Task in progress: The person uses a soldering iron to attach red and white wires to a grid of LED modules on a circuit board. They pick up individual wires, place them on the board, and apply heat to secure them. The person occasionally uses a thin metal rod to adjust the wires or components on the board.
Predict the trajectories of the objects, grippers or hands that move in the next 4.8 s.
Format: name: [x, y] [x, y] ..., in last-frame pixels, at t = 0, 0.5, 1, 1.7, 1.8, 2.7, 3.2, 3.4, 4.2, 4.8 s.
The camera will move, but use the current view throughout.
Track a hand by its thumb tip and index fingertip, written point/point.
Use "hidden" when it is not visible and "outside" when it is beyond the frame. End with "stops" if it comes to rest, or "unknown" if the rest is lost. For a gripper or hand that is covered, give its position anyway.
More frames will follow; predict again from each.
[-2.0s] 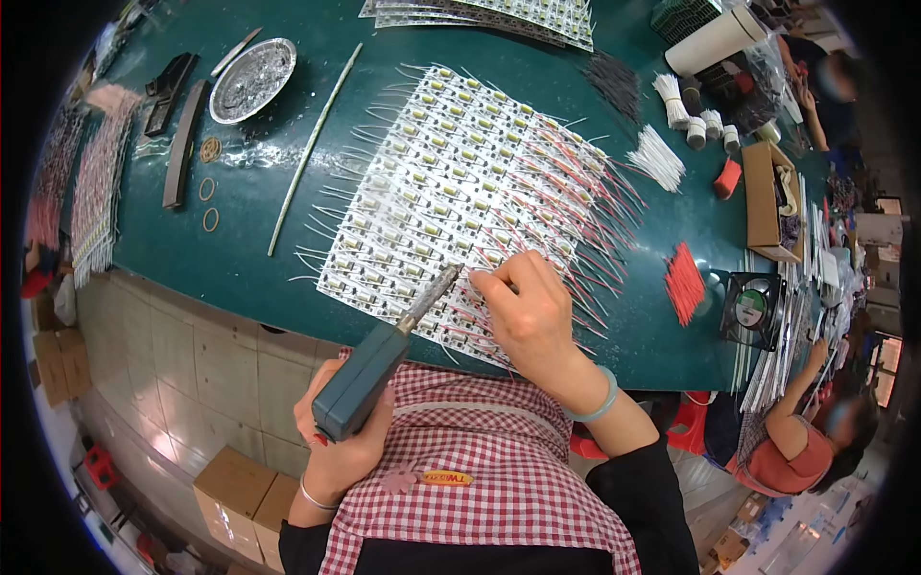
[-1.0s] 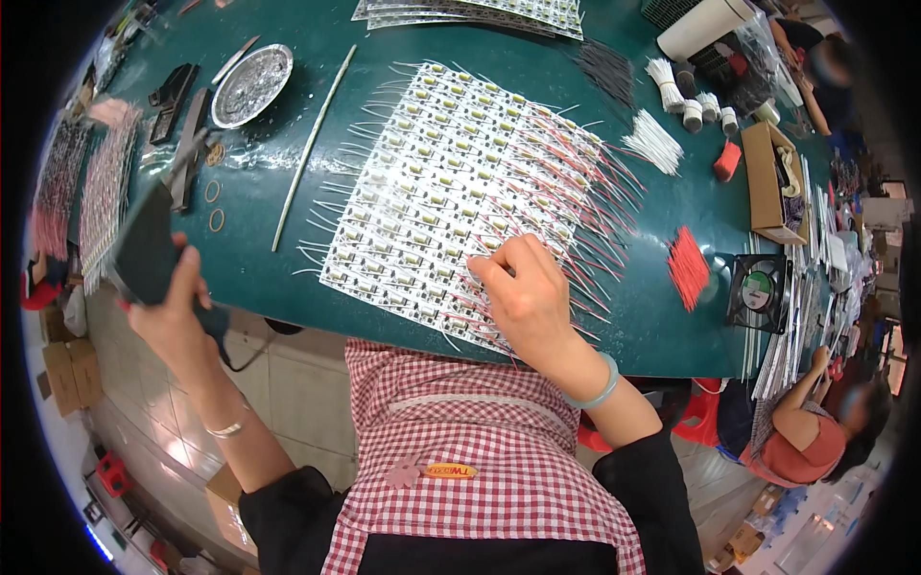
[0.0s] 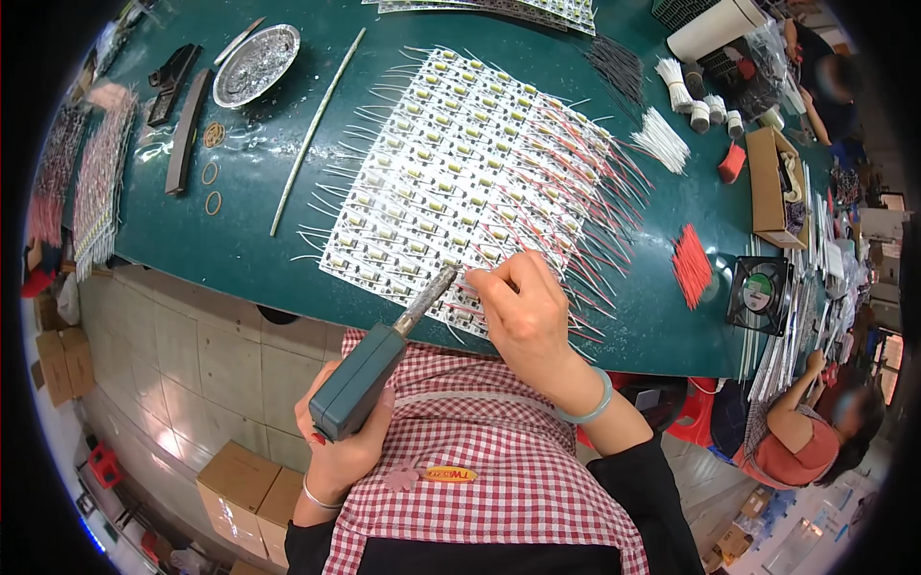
dark green soldering gun: [366, 371] [367, 371] [357, 378] [361, 390] [364, 389] [349, 390] [97, 256] [146, 127] [252, 341] [345, 403]
short white wire: hidden hidden hidden hidden hidden hidden hidden [640, 138] [598, 182] [457, 308]
left hand: [385, 395]/[374, 377] [386, 394]/[376, 380] [381, 399]/[369, 376] [380, 413]/[369, 394] [381, 412]/[372, 395] [378, 412]/[361, 390] [139, 214]/[127, 200] [176, 134]/[173, 138] [301, 361]/[269, 326] [376, 423]/[358, 403]
right hand: [490, 290]/[476, 277] [491, 289]/[476, 274] [491, 288]/[479, 274] [475, 304]/[472, 292] [476, 305]/[472, 291] [473, 304]/[471, 294] [647, 180]/[650, 177] [646, 149]/[648, 149] [605, 198]/[610, 189] [463, 310]/[467, 303]

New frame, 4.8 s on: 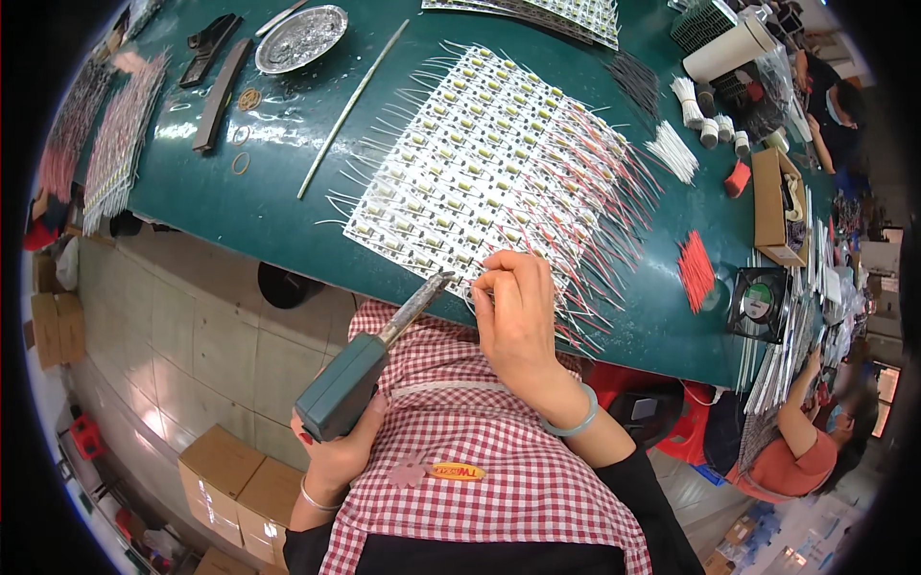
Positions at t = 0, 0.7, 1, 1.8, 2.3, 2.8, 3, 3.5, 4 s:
dark green soldering gun: [350, 378] [372, 378] [364, 383] [297, 330] [188, 67] [218, 73] [211, 70] [247, 104] [284, 125]
left hand: [380, 402]/[362, 379] [389, 399]/[378, 382] [386, 399]/[375, 384] [331, 344]/[302, 319] [207, 86]/[200, 87] [244, 89]/[224, 99] [239, 79]/[225, 86] [285, 122]/[265, 110] [317, 147]/[300, 131]
right hand: [479, 293]/[484, 284] [476, 292]/[481, 282] [476, 291]/[481, 281] [484, 297]/[491, 280] [456, 315]/[457, 271] [602, 210]/[613, 165] [642, 146]/[653, 109] [623, 104]/[624, 93] [618, 101]/[617, 99]

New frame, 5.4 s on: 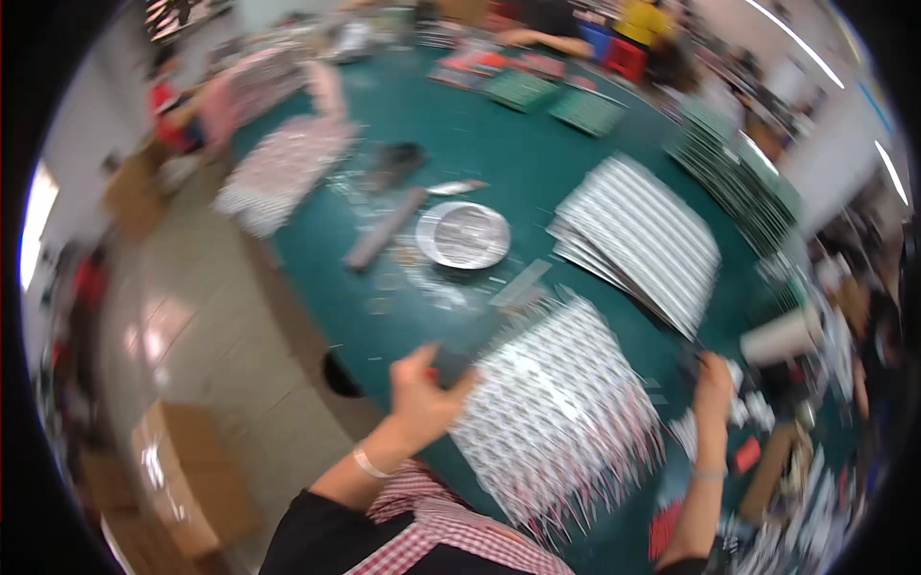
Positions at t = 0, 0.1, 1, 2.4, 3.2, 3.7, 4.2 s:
dark green soldering gun: [468, 342] [440, 348] [403, 333] [417, 318] [441, 306] [476, 349] [526, 379]
left hand: [477, 370]/[459, 358] [455, 371]/[439, 359] [422, 363]/[414, 339] [444, 352]/[424, 330] [456, 352]/[438, 336] [496, 395]/[491, 343] [530, 413]/[533, 377]
right hand: [705, 367]/[702, 355] [698, 371]/[693, 362] [666, 379]/[665, 377] [650, 373]/[651, 370] [631, 379]/[637, 367] [630, 392]/[629, 374] [617, 400]/[623, 383]

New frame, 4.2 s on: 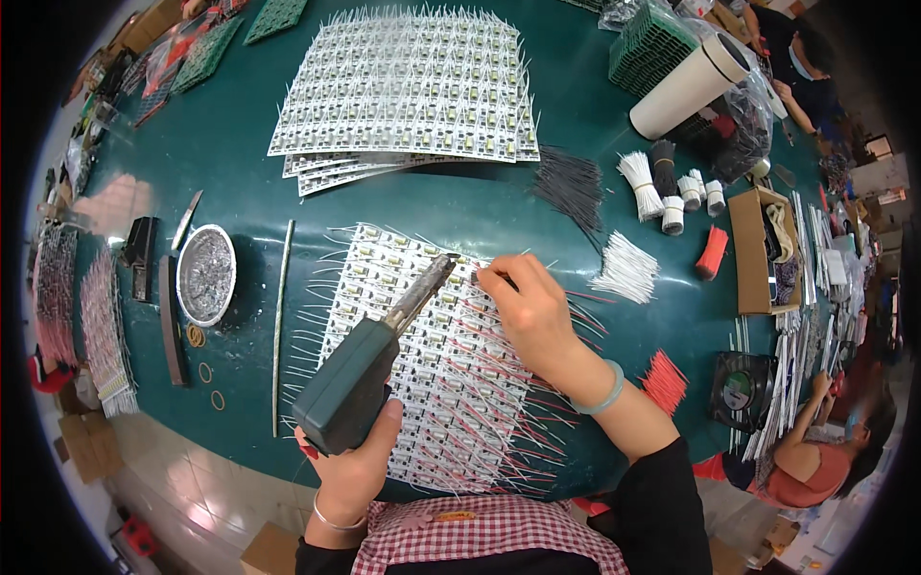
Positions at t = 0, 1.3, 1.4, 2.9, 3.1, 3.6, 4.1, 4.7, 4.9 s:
dark green soldering gun: [354, 377] [394, 362] [383, 368] [154, 406] [285, 416] [391, 363] [366, 375] [335, 390] [370, 378]
left hand: [388, 407]/[360, 368] [413, 389]/[399, 374] [409, 391]/[395, 376] [198, 410]/[168, 385] [333, 436]/[293, 394] [412, 388]/[391, 377] [112, 454]/[89, 443] [378, 419]/[349, 380] [407, 406]/[389, 383]

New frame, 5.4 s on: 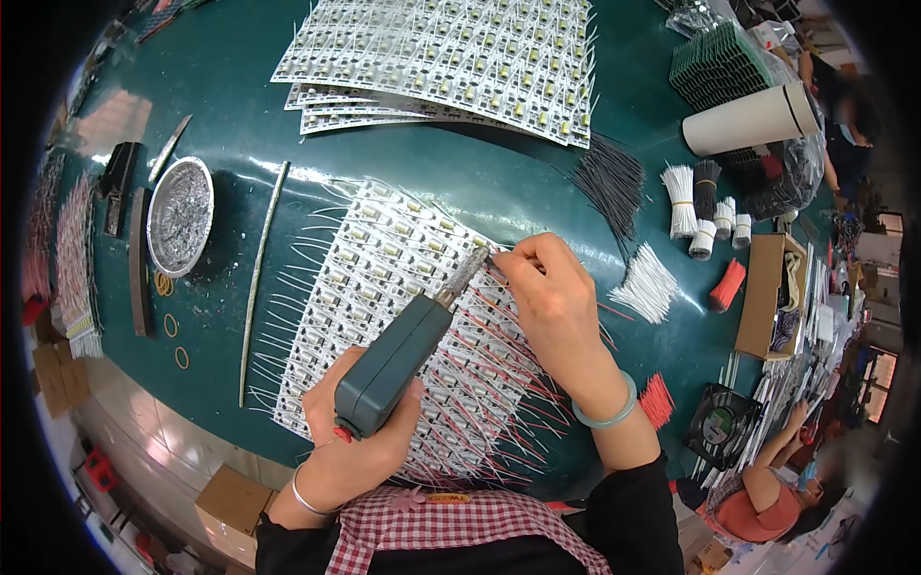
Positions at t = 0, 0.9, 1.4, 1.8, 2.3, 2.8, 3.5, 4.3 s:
dark green soldering gun: [397, 356] [391, 362] [368, 374] [381, 379] [391, 377] [371, 386] [369, 397] [367, 401]
small bunch of black wires: [515, 262] [518, 262] [501, 276] [511, 287] [512, 287] [512, 287] [505, 306] [503, 305]
left hand: [416, 381]/[402, 367] [409, 387]/[402, 374] [395, 399]/[380, 375] [400, 404]/[388, 381] [401, 401]/[391, 391] [394, 409]/[385, 391] [389, 421]/[379, 400] [386, 422]/[377, 410]
right hand: [517, 283]/[509, 261] [517, 283]/[508, 262] [517, 300]/[510, 276] [507, 306]/[496, 281] [503, 307]/[496, 280] [503, 306]/[496, 281] [497, 324]/[485, 300] [495, 322]/[485, 299]

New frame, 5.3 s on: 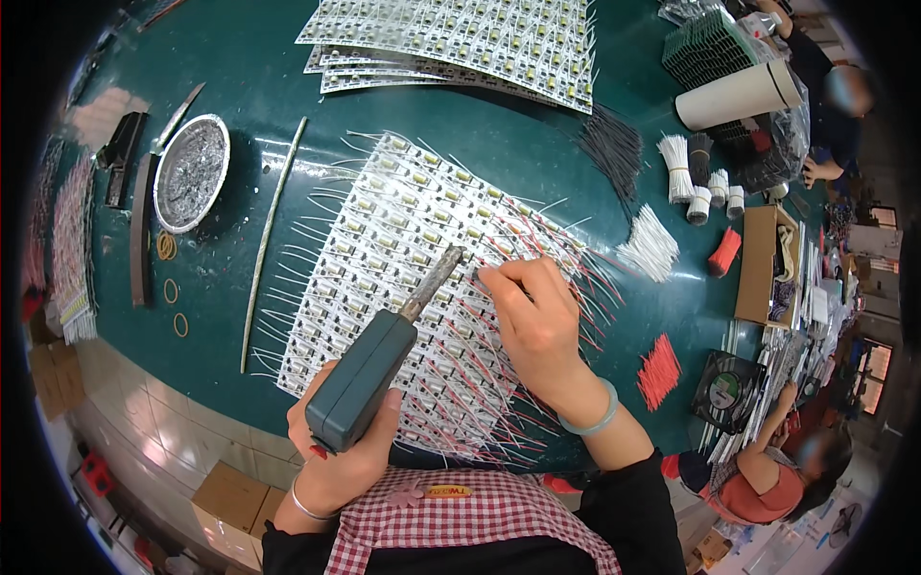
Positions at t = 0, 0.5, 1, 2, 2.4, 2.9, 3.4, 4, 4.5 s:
dark green soldering gun: [367, 372] [376, 376] [387, 373] [358, 390] [374, 393] [380, 393] [359, 401] [366, 410] [372, 409]
small bunch of black wires: [504, 279] [504, 278] [505, 278] [492, 288] [497, 295] [495, 296] [496, 293] [488, 316] [487, 316]
left hand: [390, 395]/[380, 373] [394, 398]/[384, 378] [397, 396]/[387, 384] [382, 411]/[371, 388] [387, 415]/[377, 396] [389, 416]/[377, 406] [381, 424]/[369, 402] [382, 431]/[371, 414] [385, 429]/[373, 417]
right hand: [500, 295]/[490, 274] [497, 298]/[487, 272] [496, 298]/[487, 271] [494, 310]/[487, 288] [487, 313]/[480, 291] [486, 313]/[478, 289] [487, 312]/[480, 290] [479, 335]/[468, 312] [479, 336]/[467, 310]

